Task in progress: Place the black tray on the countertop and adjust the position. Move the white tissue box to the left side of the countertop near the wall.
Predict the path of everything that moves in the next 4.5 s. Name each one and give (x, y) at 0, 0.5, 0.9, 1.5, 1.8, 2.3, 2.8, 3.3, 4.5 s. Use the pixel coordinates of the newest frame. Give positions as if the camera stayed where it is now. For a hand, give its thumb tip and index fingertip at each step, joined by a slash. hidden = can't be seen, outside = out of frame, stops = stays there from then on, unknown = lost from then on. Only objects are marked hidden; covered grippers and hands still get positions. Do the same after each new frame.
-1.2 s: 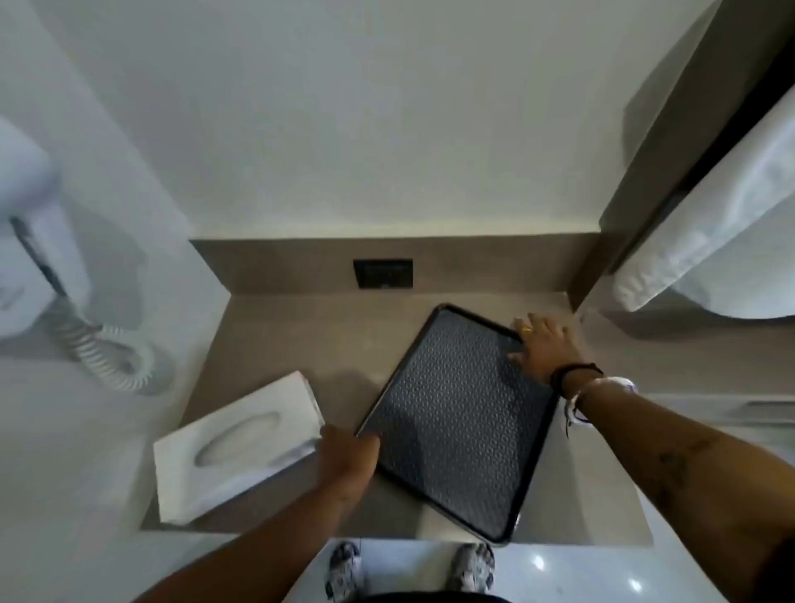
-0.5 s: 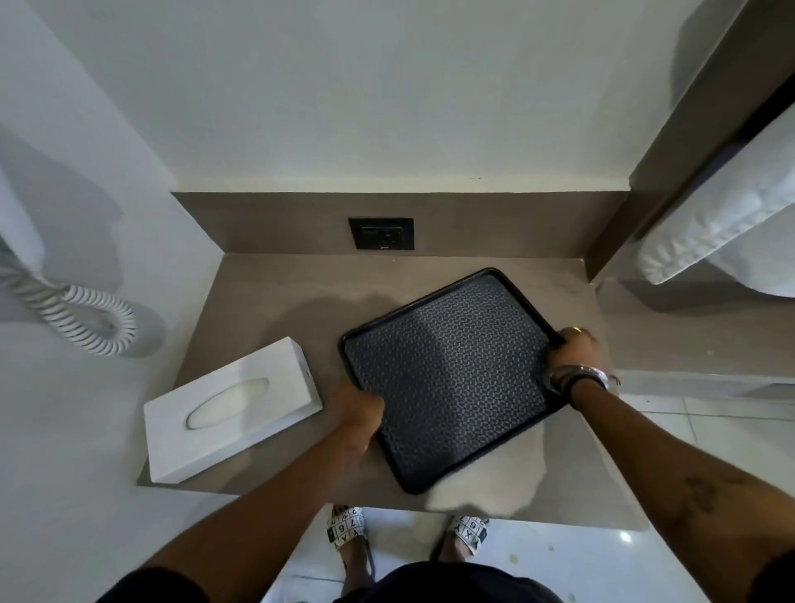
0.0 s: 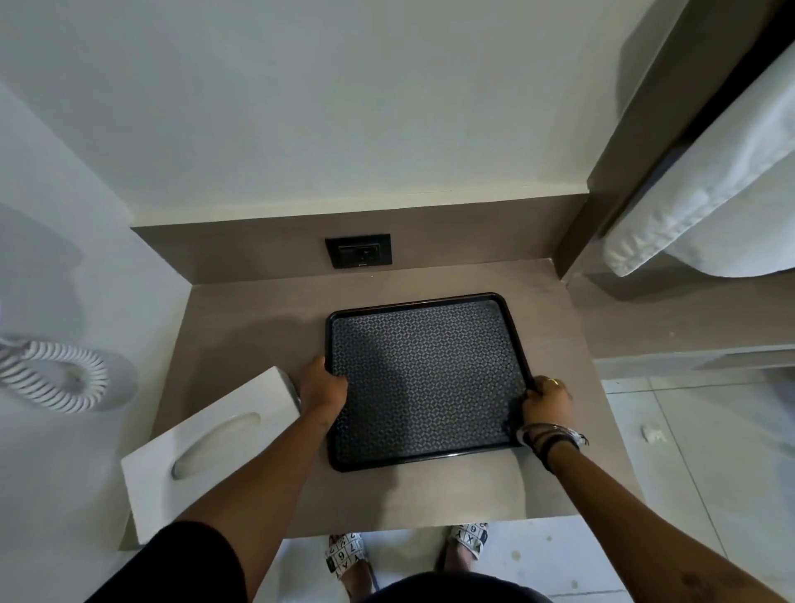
black rectangular tray: (427, 379) (427, 377) (428, 375) (412, 335) stops
white tissue box: (215, 449) (215, 449) (215, 449) (215, 449) (215, 449) (215, 449) (224, 449) (211, 360) (195, 332)
left hand: (337, 379)/(341, 382) (384, 395)/(349, 369) (412, 481)/(384, 433) (398, 424)/(369, 381) (396, 418)/(368, 372) (351, 418)/(321, 354) (247, 486)/(232, 387) (247, 361)/(177, 328) (240, 374)/(206, 332)
right hand: (534, 401)/(531, 389) (496, 407)/(524, 383) (448, 475)/(468, 425) (440, 413)/(459, 374) (441, 404)/(458, 366) (374, 476)/(382, 428) (332, 500)/(345, 439) (333, 497)/(342, 435) (339, 492)/(345, 435)

